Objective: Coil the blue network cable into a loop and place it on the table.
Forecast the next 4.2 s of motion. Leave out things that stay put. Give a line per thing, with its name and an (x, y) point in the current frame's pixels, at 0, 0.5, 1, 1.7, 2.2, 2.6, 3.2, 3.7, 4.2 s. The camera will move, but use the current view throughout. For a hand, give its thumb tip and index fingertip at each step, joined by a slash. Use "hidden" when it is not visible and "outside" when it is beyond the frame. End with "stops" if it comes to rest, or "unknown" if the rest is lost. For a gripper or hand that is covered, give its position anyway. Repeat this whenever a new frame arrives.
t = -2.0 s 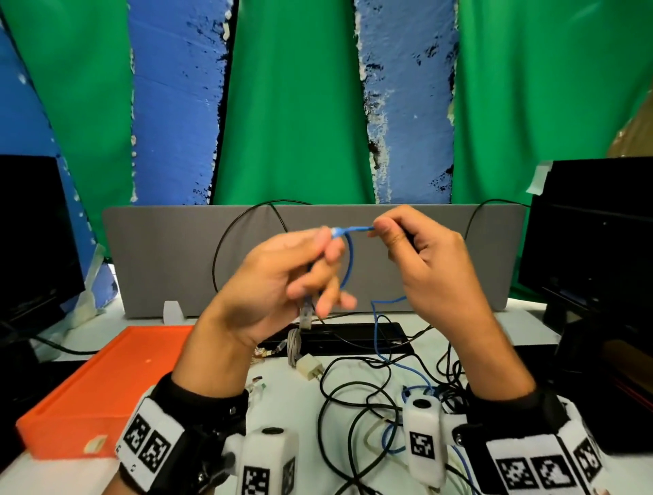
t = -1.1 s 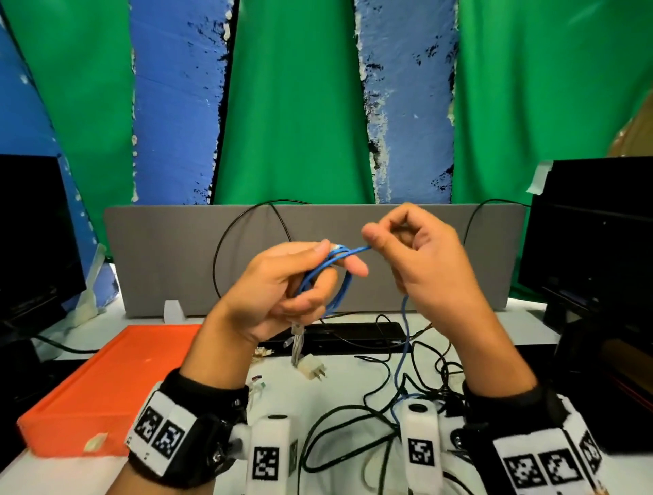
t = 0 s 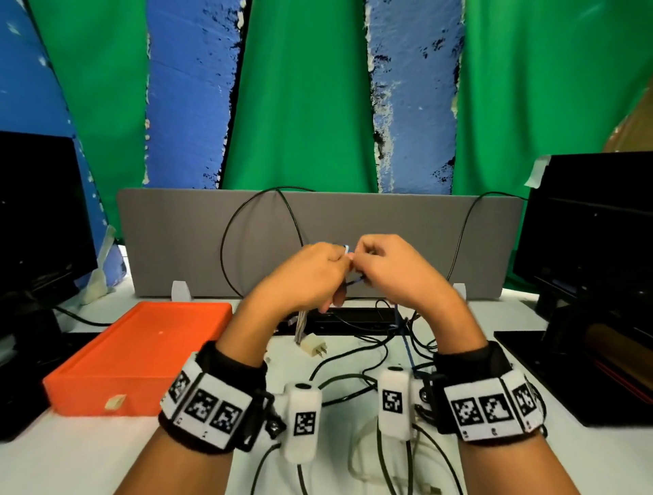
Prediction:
blue network cable: (348, 255) (328, 247) (324, 219) (332, 259) (283, 209) (309, 233) (289, 193) (338, 236) (344, 217)
left hand: (351, 254)/(346, 284) (333, 232)/(342, 256) (295, 184)/(310, 197) (339, 236)/(338, 285) (255, 178)/(278, 178) (303, 218)/(321, 243) (256, 167)/(271, 168) (336, 218)/(335, 252) (319, 177)/(329, 207)
right hand: (352, 257)/(360, 274) (361, 238)/(360, 243) (356, 232)/(352, 243) (365, 243)/(384, 239) (330, 258)/(311, 252) (343, 227)/(346, 238) (330, 249)/(321, 262) (365, 218)/(374, 226) (370, 188)/(332, 216)

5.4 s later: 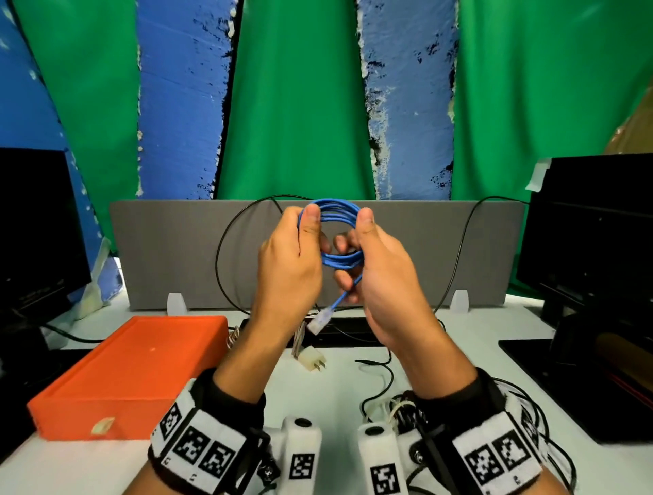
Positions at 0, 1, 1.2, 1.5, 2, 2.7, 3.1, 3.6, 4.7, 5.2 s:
blue network cable: (335, 234) (336, 246) (345, 247) (331, 262) (334, 267) (330, 272) (352, 270) (343, 264) (346, 245) (337, 235)
left hand: (314, 205)/(323, 232) (313, 208)/(317, 209) (341, 231)/(332, 219) (352, 257)/(344, 240) (325, 248)/(328, 252) (319, 257)/(336, 242) (328, 226)/(337, 255) (300, 196)/(354, 225) (332, 210)/(338, 238) (324, 207)/(317, 228)
right hand: (363, 209)/(345, 248) (350, 224)/(358, 251) (357, 222)/(360, 255) (339, 234)/(348, 266) (331, 241)/(346, 275) (323, 247)/(331, 277) (351, 237)/(370, 275) (347, 233)/(349, 267) (368, 229)/(359, 236) (364, 213)/(343, 250)

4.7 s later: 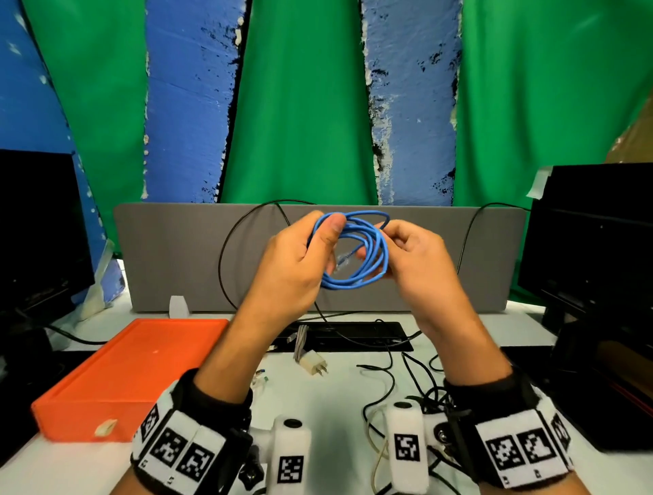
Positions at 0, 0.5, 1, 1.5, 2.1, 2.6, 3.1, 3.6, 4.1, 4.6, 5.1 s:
blue network cable: (350, 250) (341, 240) (304, 239) (307, 241) (322, 250) (318, 273) (322, 274) (335, 266) (326, 266) (331, 266) (319, 265)
left hand: (337, 216)/(343, 244) (330, 213)/(322, 233) (300, 210)/(284, 230) (302, 215)/(300, 231) (322, 221)/(310, 242) (332, 263)/(318, 296) (328, 306)/(312, 311) (334, 295)/(323, 303) (331, 270)/(321, 290) (335, 279)/(326, 287) (333, 266)/(307, 291)
right hand: (372, 235)/(362, 242) (368, 219)/(348, 256) (351, 271)/(325, 244) (353, 266)/(341, 281) (323, 257)/(318, 259) (330, 270)/(336, 277) (331, 268)/(342, 282) (343, 258)/(353, 275) (336, 258)/(352, 269) (344, 257)/(356, 263) (328, 256)/(345, 266)

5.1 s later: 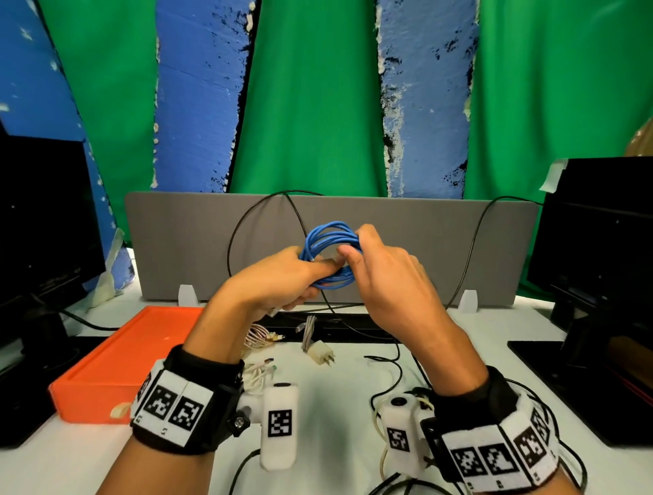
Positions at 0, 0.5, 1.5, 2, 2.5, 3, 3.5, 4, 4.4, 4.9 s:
blue network cable: (332, 255) (347, 248) (359, 244) (373, 236) (376, 221) (351, 223) (375, 230) (360, 248) (354, 246) (344, 271)
left hand: (346, 256)/(320, 281) (345, 254)/(353, 263) (362, 243)/(365, 271) (372, 256)/(363, 263) (345, 200)/(356, 210) (304, 183)/(337, 219) (331, 200)/(371, 216) (354, 231)/(359, 220) (348, 225)/(348, 203) (333, 234)/(327, 220)
right hand: (342, 246)/(358, 256) (356, 242)/(372, 254) (368, 236)/(376, 249) (384, 224)/(385, 245) (396, 201)/(382, 234) (391, 203)/(371, 242) (399, 192)/(373, 227) (377, 222)/(367, 250) (365, 247)/(357, 231) (363, 271)/(355, 263)

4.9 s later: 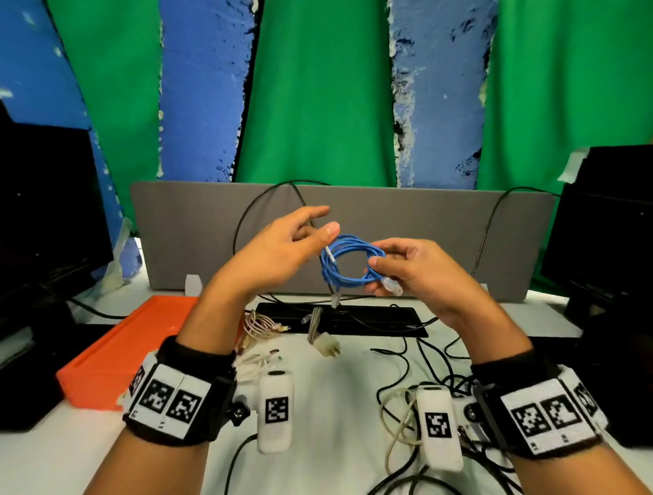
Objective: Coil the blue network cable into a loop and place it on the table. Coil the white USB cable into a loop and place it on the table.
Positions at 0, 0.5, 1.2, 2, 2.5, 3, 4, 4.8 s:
blue network cable: (351, 262) (292, 354) (305, 360) stops
white USB cable: (399, 424) (399, 424) (399, 424) (409, 308) (364, 272) (390, 198) (361, 244) (325, 236)
left hand: (340, 224)/(334, 209) (308, 271)/(307, 283) (365, 331)/(358, 338) (412, 228)/(415, 247) (362, 205)/(352, 232) (342, 193)/(311, 235) (364, 217)/(369, 257) (316, 177)/(327, 164)
right hand: (370, 263)/(363, 255) (316, 344)/(310, 340) (402, 356)/(395, 359) (423, 247)/(406, 254) (376, 225)/(366, 214) (448, 182)/(435, 197) (389, 231)/(380, 232) (337, 283)/(335, 283)

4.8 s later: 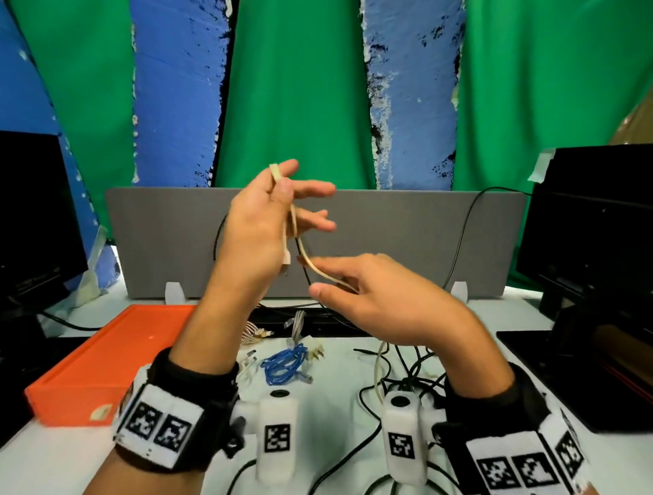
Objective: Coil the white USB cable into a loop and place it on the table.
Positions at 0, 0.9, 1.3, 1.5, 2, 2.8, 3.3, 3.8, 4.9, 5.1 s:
white USB cable: (298, 240) (330, 260) (323, 209) (272, 203) (328, 245) (318, 227) (330, 243) (350, 227) (345, 237) (344, 236)
left hand: (289, 182)/(301, 168) (328, 219)/(343, 250) (286, 164)/(307, 170) (232, 158)/(266, 148) (336, 218)/(354, 262) (328, 222)/(321, 241) (324, 200)/(333, 231) (328, 185)/(356, 210) (332, 234)/(342, 238) (351, 240)/(336, 216)
right hand: (312, 286)/(311, 286) (347, 212)/(345, 243) (360, 209)/(358, 242) (320, 248)/(321, 280) (341, 238)/(346, 243) (317, 276)/(327, 289) (358, 211)/(333, 224) (375, 198)/(351, 232) (366, 209)/(353, 246) (361, 211)/(350, 244)

